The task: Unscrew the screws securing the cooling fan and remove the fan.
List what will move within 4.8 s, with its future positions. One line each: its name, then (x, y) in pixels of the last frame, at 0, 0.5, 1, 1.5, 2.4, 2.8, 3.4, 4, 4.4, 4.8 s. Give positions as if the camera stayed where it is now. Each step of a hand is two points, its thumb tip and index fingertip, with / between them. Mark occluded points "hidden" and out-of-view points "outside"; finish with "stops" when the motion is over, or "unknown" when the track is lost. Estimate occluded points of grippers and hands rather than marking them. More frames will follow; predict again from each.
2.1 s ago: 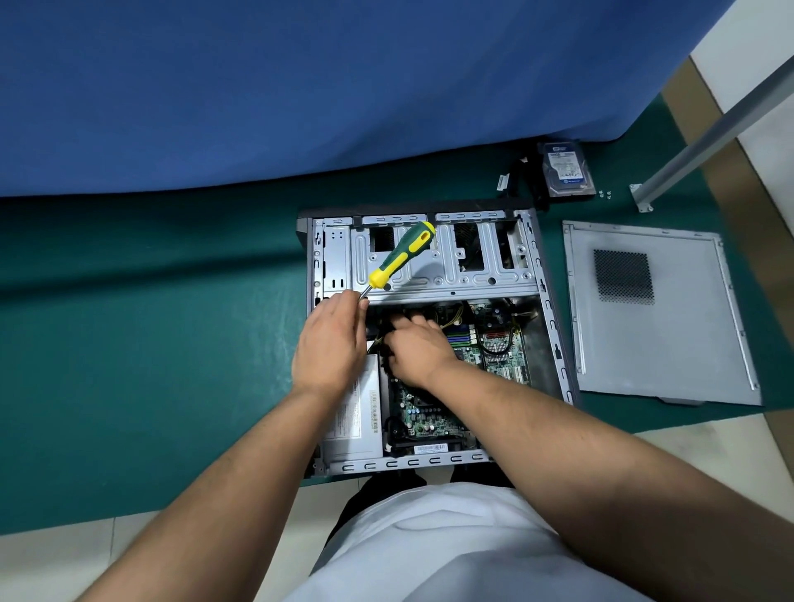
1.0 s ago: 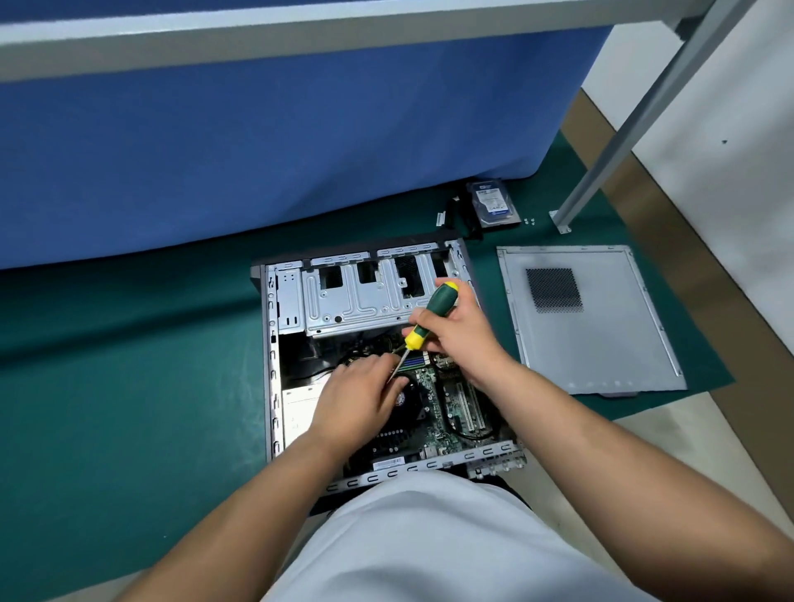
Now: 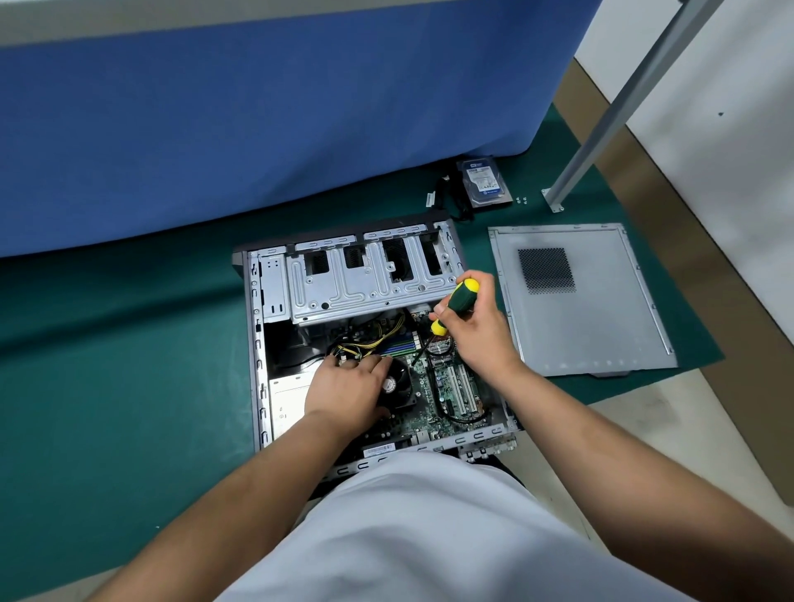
green and yellow screwdriver: (443, 323) (423, 335) (417, 344) (421, 344) (427, 347) (418, 342) (423, 344) (418, 351) (417, 349) (420, 345)
left hand: (391, 403)/(389, 344) (389, 403)/(387, 346) (390, 404)/(387, 347) (389, 404)/(384, 349) (326, 372)/(309, 356) (321, 371)/(309, 362) stops
right hand: (437, 309)/(456, 284) (402, 338)/(423, 318) (408, 340)/(413, 323) (405, 315)/(426, 295) (397, 314)/(433, 314) (403, 321)/(432, 310) (397, 313)/(422, 304) (413, 348)/(409, 325) (418, 334)/(409, 315) (418, 336)/(407, 322)

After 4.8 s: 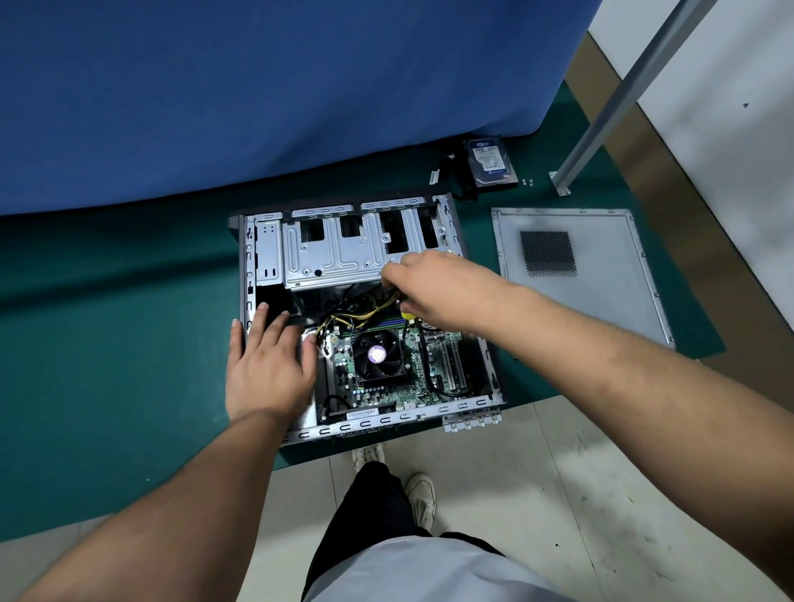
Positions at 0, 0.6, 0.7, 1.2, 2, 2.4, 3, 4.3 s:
green and yellow screwdriver: (408, 312) (410, 315) (414, 314) (408, 310) (421, 305) (447, 306) (446, 323) (412, 335)
right hand: (406, 302)/(396, 289) (411, 309)/(399, 289) (396, 294)/(408, 269) (398, 299)/(402, 283) (409, 299)/(422, 277) (445, 291)/(474, 251) (445, 305)/(469, 273) (401, 333)/(398, 317)

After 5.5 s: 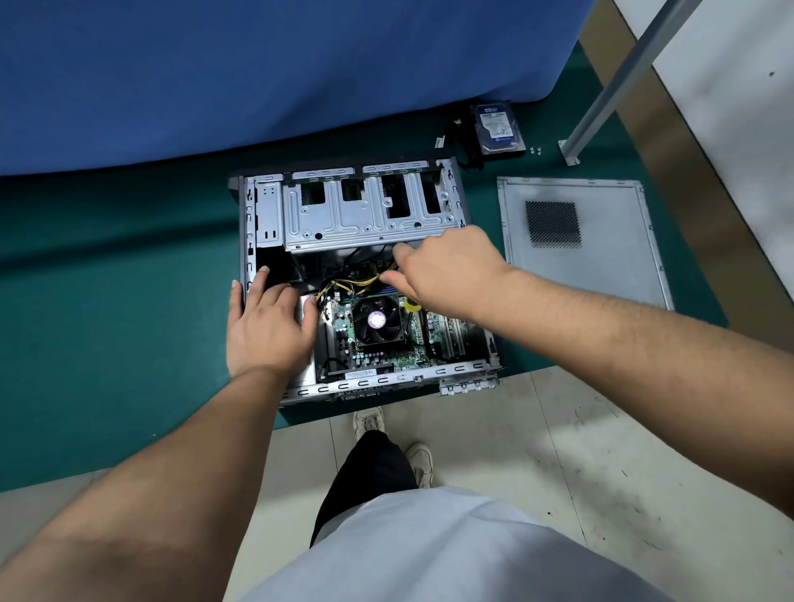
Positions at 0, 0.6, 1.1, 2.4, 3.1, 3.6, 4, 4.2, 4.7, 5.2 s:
green and yellow screwdriver: (412, 304) (405, 307) (408, 303) (413, 305) (406, 310) (413, 303) (413, 298) (420, 294) (397, 259) (358, 268)
right hand: (380, 271)/(409, 253) (392, 300)/(394, 275) (403, 289)/(405, 275) (384, 272)/(415, 253) (404, 298)/(392, 281) (438, 279)/(408, 276) (406, 284)/(387, 244) (415, 287)/(413, 238) (393, 247)/(397, 208) (355, 257)/(359, 229)

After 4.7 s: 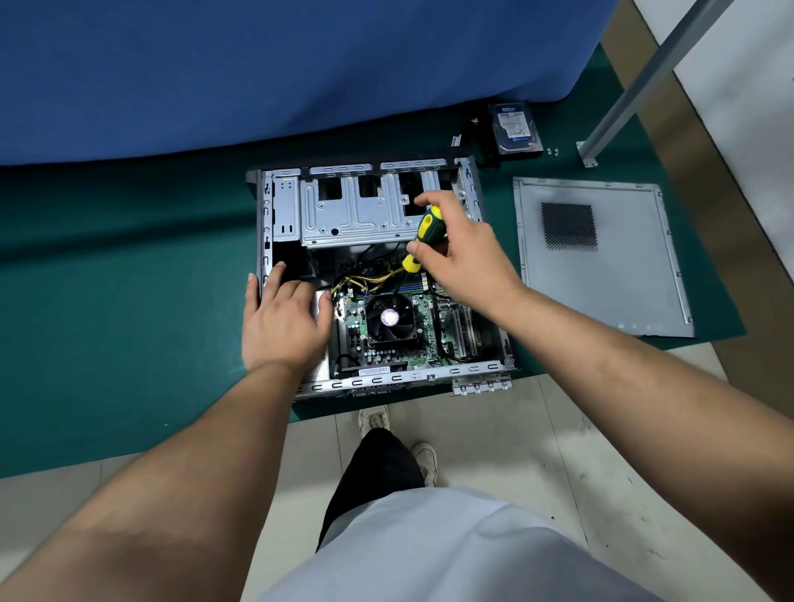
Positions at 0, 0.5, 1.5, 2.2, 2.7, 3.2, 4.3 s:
green and yellow screwdriver: (416, 257) (375, 265) (359, 275) (352, 284) (348, 284) stops
left hand: (320, 294)/(312, 305) (320, 294)/(311, 304) (321, 294)/(310, 304) (323, 301)/(316, 288) (318, 351)/(315, 305) stops
right hand: (411, 245)/(417, 205) (372, 254)/(377, 225) (345, 272)/(358, 242) (327, 252)/(359, 239) (334, 277)/(354, 257) (327, 272)/(345, 251) (309, 248)/(358, 240)

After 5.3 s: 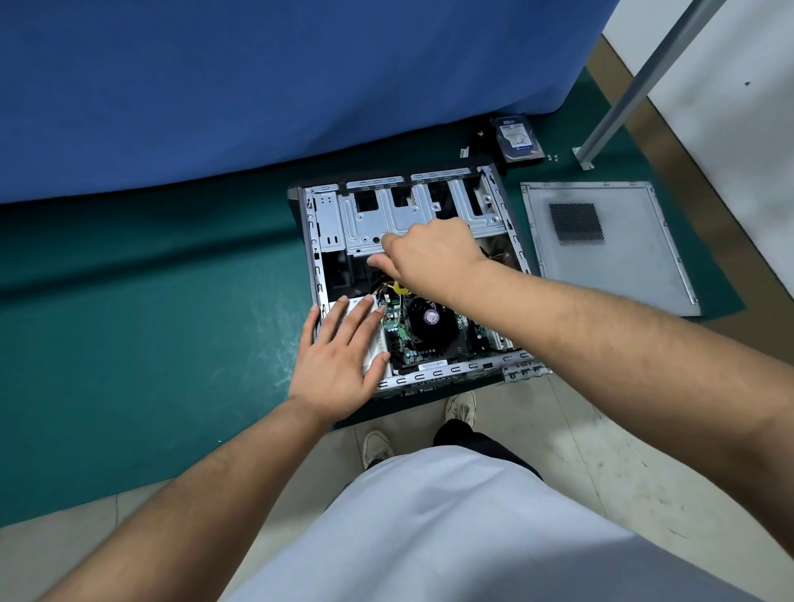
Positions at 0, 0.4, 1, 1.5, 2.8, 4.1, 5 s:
green and yellow screwdriver: (402, 287) (420, 284) (412, 282) (409, 287) (423, 273) (416, 307) (414, 314)
right hand: (372, 257)/(398, 242) (395, 247)/(425, 237) (393, 249)/(414, 236) (386, 266)/(398, 249) (422, 261)/(429, 216) (412, 303)/(416, 272) (421, 310)/(400, 297)

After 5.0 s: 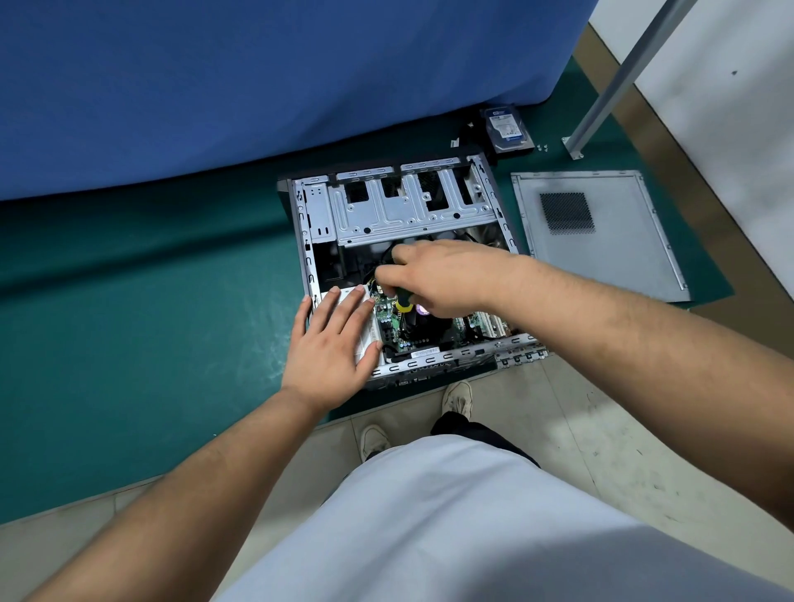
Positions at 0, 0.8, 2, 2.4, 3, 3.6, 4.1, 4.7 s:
right hand: (412, 297)/(390, 284) (380, 279)/(410, 261) (393, 298)/(397, 276) (385, 275)/(403, 257) (394, 288)/(399, 269) (402, 306)/(392, 282) (407, 295)/(392, 278) (405, 297)/(387, 286)

